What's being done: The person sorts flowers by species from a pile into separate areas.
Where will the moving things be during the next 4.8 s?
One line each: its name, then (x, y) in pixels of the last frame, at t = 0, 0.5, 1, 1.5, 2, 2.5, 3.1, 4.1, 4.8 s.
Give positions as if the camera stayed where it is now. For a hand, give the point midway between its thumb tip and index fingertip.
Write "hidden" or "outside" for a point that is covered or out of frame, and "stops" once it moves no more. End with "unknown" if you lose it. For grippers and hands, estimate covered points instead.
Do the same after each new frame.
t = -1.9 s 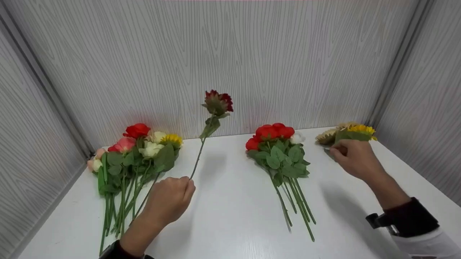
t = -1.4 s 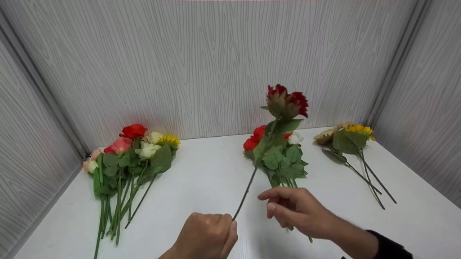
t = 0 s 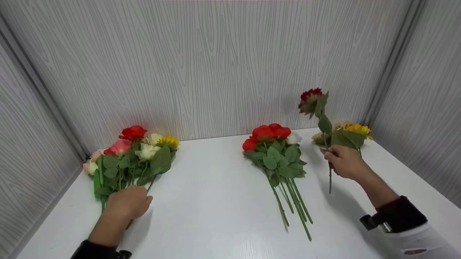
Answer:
dark red sunflower: (323, 122) (348, 130) (342, 137) (337, 131) stops
yellow sunflower: (161, 158) (161, 158) (165, 159) (176, 142) (248, 135) (294, 157) (297, 122) (350, 131) (350, 134)
left hand: (146, 197) (139, 205) (146, 204) (163, 184) (213, 211) (242, 250) (227, 219) (108, 202) (103, 205)
right hand: (322, 154) (351, 154) (355, 158) (329, 150) (276, 184) (256, 221) (278, 183) (355, 165) (352, 167)

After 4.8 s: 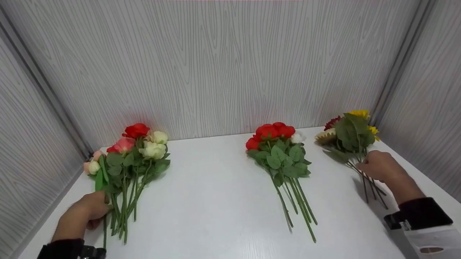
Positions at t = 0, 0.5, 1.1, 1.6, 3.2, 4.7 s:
white tulip: (101, 187) (98, 188) (108, 164) (188, 165) (205, 180) (205, 180)
pink tulip: (104, 173) (104, 173) (104, 173) (104, 173) hidden (129, 150)
left hand: (106, 203) (100, 208) (120, 179) (186, 179) unknown
right hand: (357, 168) (343, 167) (296, 209) (296, 213) (300, 213) (299, 212)

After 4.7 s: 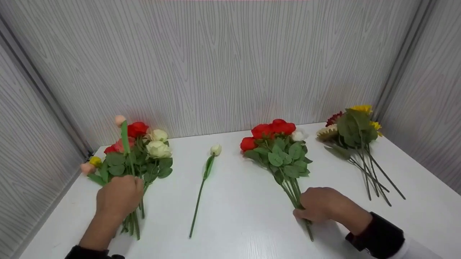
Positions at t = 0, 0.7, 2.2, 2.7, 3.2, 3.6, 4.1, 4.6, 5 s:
pink tulip: (128, 150) (196, 179) stops
yellow tulip: (104, 176) (104, 176) (104, 176) (103, 178) (99, 168) (97, 159) (165, 152) (201, 169) (206, 172)
left hand: (133, 183) (186, 205) unknown

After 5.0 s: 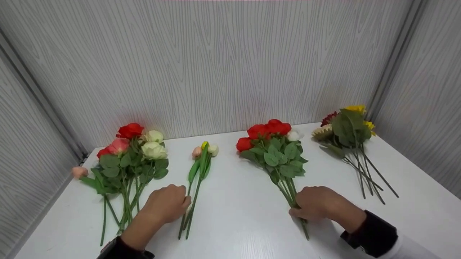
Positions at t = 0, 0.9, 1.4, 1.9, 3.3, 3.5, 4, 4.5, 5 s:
blue tulip: (102, 189) (103, 189) (100, 185) (116, 155) (195, 174) stops
peach pink tulip: (93, 184) (93, 184) (93, 184) (93, 184) (93, 184) (93, 184) (94, 184) (95, 186) (103, 144)
left hand: (181, 197) (105, 217) (103, 199) (119, 191) (155, 204) (126, 204) (118, 212) (96, 211) (106, 186)

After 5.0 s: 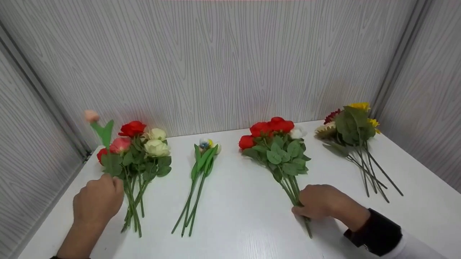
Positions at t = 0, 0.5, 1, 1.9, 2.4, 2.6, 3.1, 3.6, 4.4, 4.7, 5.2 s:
peach pink tulip: (107, 142) (186, 153) (197, 158) (175, 174) (185, 173) stops
pink rose: (122, 158) (122, 158) (122, 158) (122, 158) (122, 158) (122, 158) (122, 158) (116, 159) (105, 149) (124, 130) (220, 134)
left hand: (110, 184) (173, 186) (182, 203) (174, 207) (165, 206) (142, 204) (128, 212) (121, 213) (117, 193) (133, 186) (202, 214)
right hand: (299, 209) (299, 207) (298, 208) (298, 208) (298, 209) (298, 209) (299, 208) (299, 209) (298, 209) (297, 197) (266, 201)

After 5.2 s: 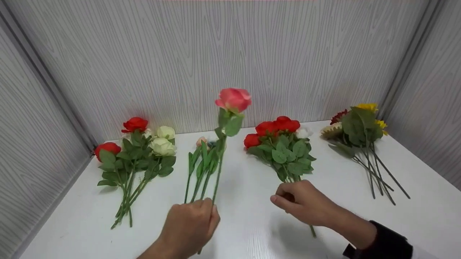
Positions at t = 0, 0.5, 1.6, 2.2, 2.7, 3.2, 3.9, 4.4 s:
pink rose: (226, 132) (284, 152) (290, 139) (289, 146) (287, 148) (282, 148) stops
red rose: (137, 137) (137, 137) (137, 137) (137, 137) (137, 137) (133, 140) (158, 119) (233, 121)
left hand: (207, 210) (242, 236) (229, 218) (197, 192) unknown
right hand: (271, 199) (255, 215) (297, 172) (297, 176) (296, 179) (297, 179) (292, 178) (273, 192)

